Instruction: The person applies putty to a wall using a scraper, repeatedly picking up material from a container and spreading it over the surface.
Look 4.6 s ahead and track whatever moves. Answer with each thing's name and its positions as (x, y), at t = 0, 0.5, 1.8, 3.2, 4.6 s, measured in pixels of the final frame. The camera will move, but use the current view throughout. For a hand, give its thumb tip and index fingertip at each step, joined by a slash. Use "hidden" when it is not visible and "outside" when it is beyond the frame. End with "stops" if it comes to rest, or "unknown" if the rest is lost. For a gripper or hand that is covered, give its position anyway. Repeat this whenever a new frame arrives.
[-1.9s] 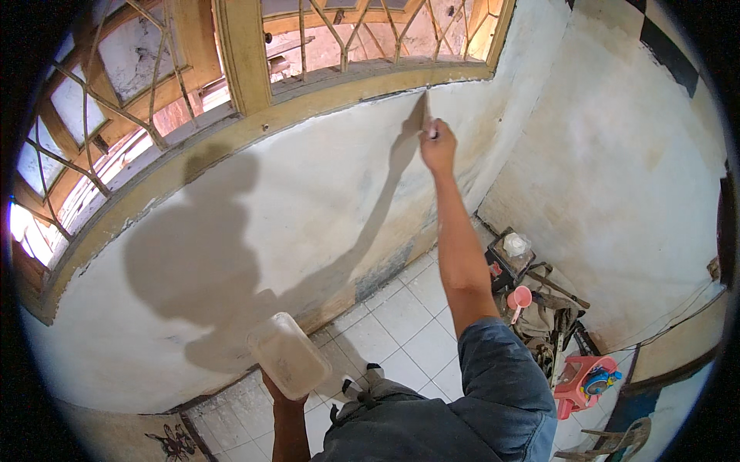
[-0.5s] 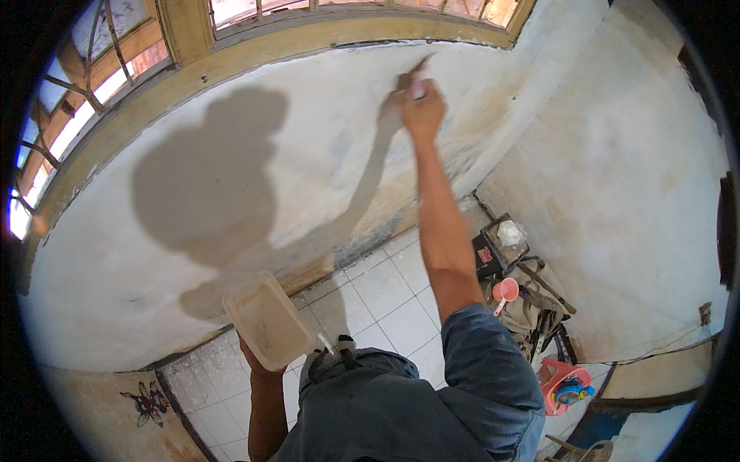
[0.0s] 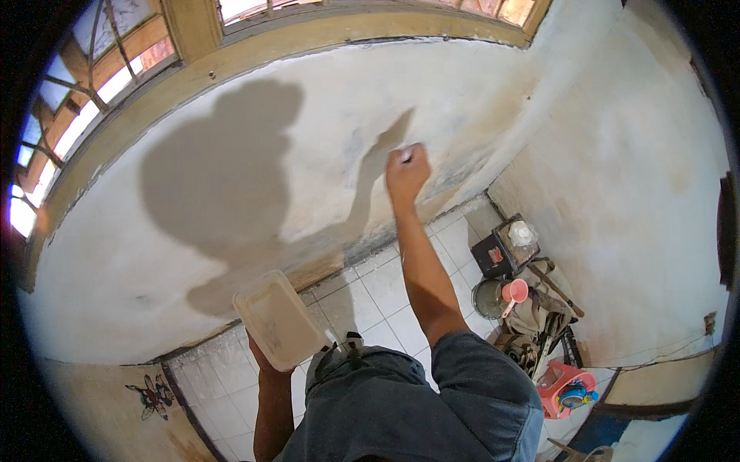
red plastic putty scraper: (410, 139) (355, 160) (461, 72) (496, 115) (493, 109)
rectangular plastic putty container: (279, 321) (279, 321) (290, 300) (287, 305) (291, 299)
left hand: (248, 321)/(268, 302) (245, 323)/(267, 303) (260, 297)/(281, 282) (255, 301)/(276, 286) (262, 292)/(281, 277)
right hand: (393, 153)/(398, 159) (350, 190)/(351, 190) (450, 82)/(458, 80) (485, 123)/(487, 127) (492, 109)/(492, 108)

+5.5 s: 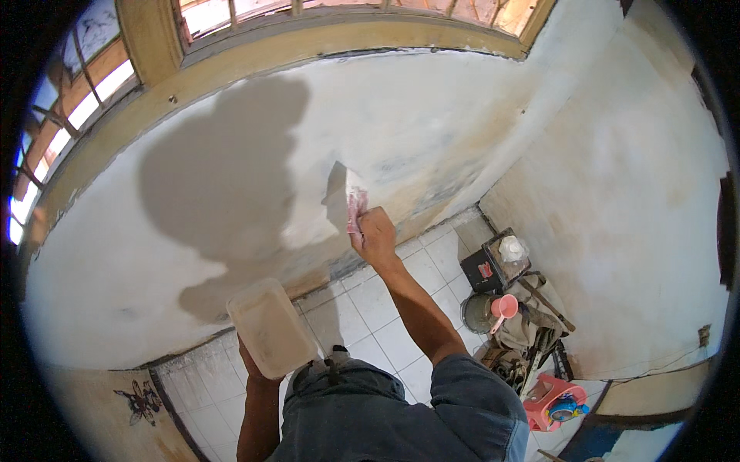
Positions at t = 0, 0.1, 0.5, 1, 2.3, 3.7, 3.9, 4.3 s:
red plastic putty scraper: (355, 200) (371, 188) (389, 182) (330, 159) (312, 164) (371, 214) (443, 152) (263, 240)
rectangular plastic putty container: (272, 328) (272, 330) (263, 337) (264, 332) (262, 335) (258, 349) (258, 352) (252, 354)
left hand: (241, 325)/(262, 308) (242, 328)/(261, 311) (231, 338)/(249, 319) (234, 330)/(254, 313) (230, 337)/(253, 317) (225, 353)/(245, 332) (226, 355)/(248, 335) (221, 352)/(241, 336)
right hand: (353, 224)/(360, 224) (364, 214)/(368, 213) (390, 200)/(391, 200) (324, 180)/(329, 171) (312, 192)/(311, 183) (372, 229)/(375, 227) (430, 166)/(435, 170) (272, 254)/(275, 243)

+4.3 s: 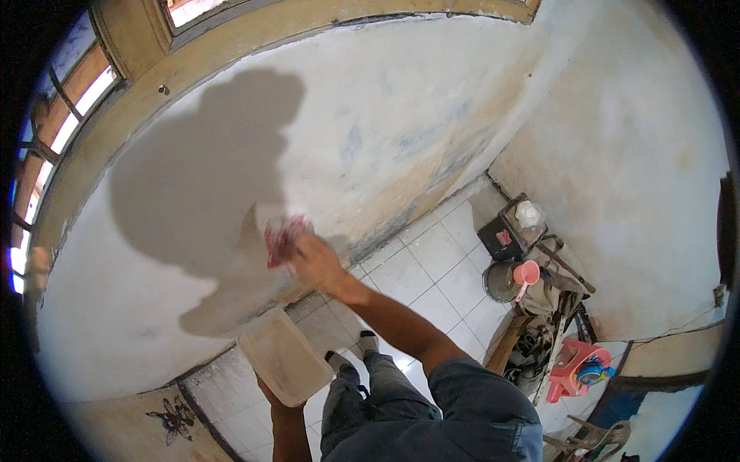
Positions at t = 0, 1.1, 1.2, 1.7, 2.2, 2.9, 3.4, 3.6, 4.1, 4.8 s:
red plastic putty scraper: (281, 236) (390, 176) (384, 162) (408, 156) (396, 154) (364, 164) (411, 172) (317, 224) (371, 190) (428, 181)
rectangular plastic putty container: (286, 357) (285, 354) (288, 350) (297, 345) (299, 346) (303, 348) (302, 353) (298, 352) (285, 362) (274, 374)
left hand: (254, 360)/(271, 339) (253, 358)/(273, 338) (258, 353)/(277, 335) (269, 345)/(288, 328) (271, 350)/(291, 331) (275, 351)/(293, 333) (273, 359)/(289, 340) (270, 354)/(287, 335) (257, 366)/(276, 347) (243, 374)/(265, 359)
right hand: (293, 249)/(295, 236) (379, 200)/(384, 195) (377, 186)/(379, 180) (397, 163)/(402, 166) (383, 179)/(387, 183) (356, 185)/(360, 178) (401, 182)/(406, 187) (316, 236)/(320, 233) (358, 199)/(364, 201) (415, 191)/(421, 195)

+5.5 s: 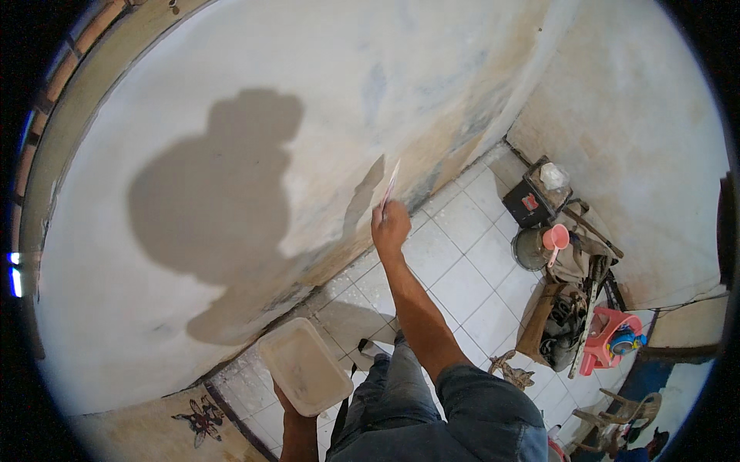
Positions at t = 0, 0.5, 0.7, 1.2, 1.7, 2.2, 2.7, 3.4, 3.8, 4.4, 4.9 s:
red plastic putty scraper: (390, 189) (398, 214) (366, 171) (407, 184) (378, 233) (347, 237) (356, 223) (394, 212) (334, 214) (432, 233) (342, 284)
rectangular plastic putty container: (304, 366) (300, 372) (299, 376) (292, 376) (291, 384) (291, 380) (293, 381) (293, 373) (294, 374) (309, 337) (305, 315)
left hand: (270, 365)/(292, 347) (268, 376)/(289, 356) (268, 379)/(287, 361) (262, 383)/(283, 359) (260, 390)/(281, 367) (259, 386)/(281, 362) (262, 389)/(283, 365) (264, 373)/(283, 354) (260, 377)/(281, 357) (272, 335)/(297, 314) (261, 305)/(295, 281)
right hand: (379, 207)/(383, 210) (387, 212)/(391, 216) (352, 179)/(359, 177) (397, 184)/(399, 188) (370, 235)/(372, 241) (344, 253)/(348, 251) (361, 235)/(363, 228) (385, 220)/(390, 223) (331, 236)/(338, 231) (451, 252)/(453, 236) (374, 272)/(367, 268)

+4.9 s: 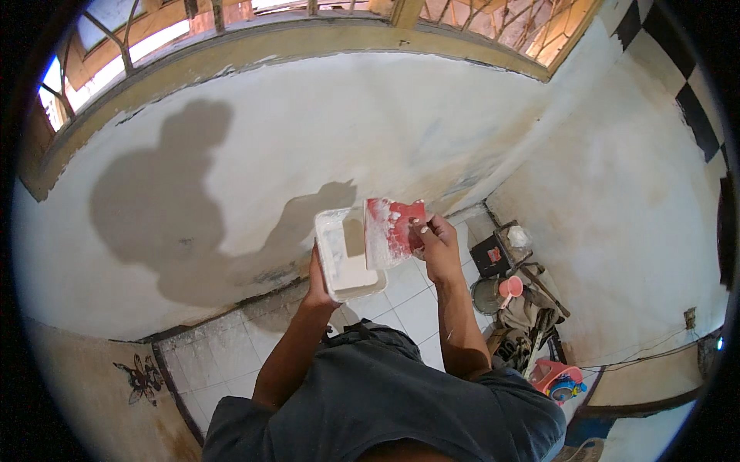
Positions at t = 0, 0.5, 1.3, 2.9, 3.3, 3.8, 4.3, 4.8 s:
red plastic putty scraper: (393, 230) (365, 242) (372, 227) (278, 155) (257, 117) (277, 131) (244, 118) (365, 109)
rectangular plastic putty container: (349, 254) (362, 248) (351, 250) (237, 294) (242, 293) (250, 286) (250, 291) (264, 287)
left hand: (318, 238)/(349, 229) (336, 226)/(367, 222) (328, 232)/(356, 224) (208, 281)/(231, 265) (213, 280)/(239, 265) (217, 277)/(242, 260) (217, 282)/(244, 267) (234, 276)/(260, 260)
right hand: (417, 225)/(413, 222) (386, 236)/(387, 236) (390, 226)/(382, 221) (285, 179)/(282, 177) (246, 130)/(255, 123) (281, 162)/(272, 160) (233, 136)/(241, 121) (355, 139)/(354, 141)

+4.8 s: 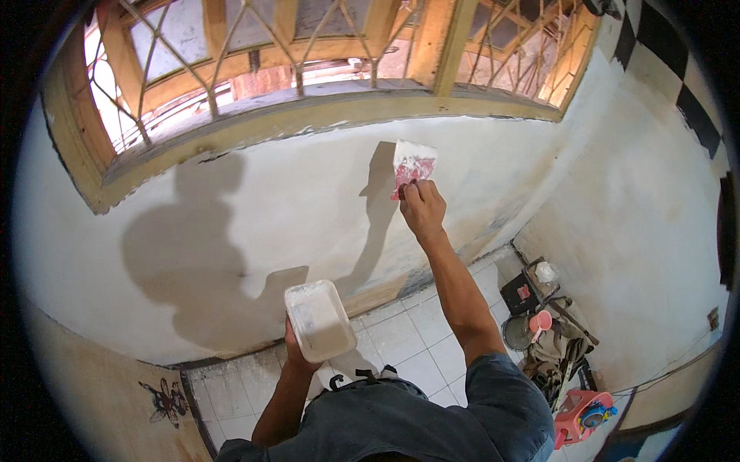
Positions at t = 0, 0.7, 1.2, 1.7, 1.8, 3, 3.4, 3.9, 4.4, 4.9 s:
red plastic putty scraper: (414, 166) (441, 143) (432, 145) (470, 228) (471, 225) (447, 236) (445, 264) (470, 245) (463, 249) (456, 275)
rectangular plastic putty container: (319, 321) (342, 312) (354, 307) (391, 294) (398, 291) (405, 284) (425, 277) (420, 276) stops
left hand: (291, 310)/(316, 297) (314, 303)/(335, 291) (330, 297)/(350, 286) (368, 285)/(386, 272) (372, 282)/(391, 270) (379, 274)/(401, 262) (405, 264)/(420, 252) (393, 265)/(414, 257) stops
right hand: (406, 192)/(406, 194) (429, 154)/(431, 151) (426, 174)/(427, 169) (465, 240)/(468, 237) (470, 238)/(472, 236) (458, 234)/(456, 224) (457, 259)/(459, 257) (479, 250)/(483, 243) (469, 258)/(477, 253) (453, 280)/(460, 273)

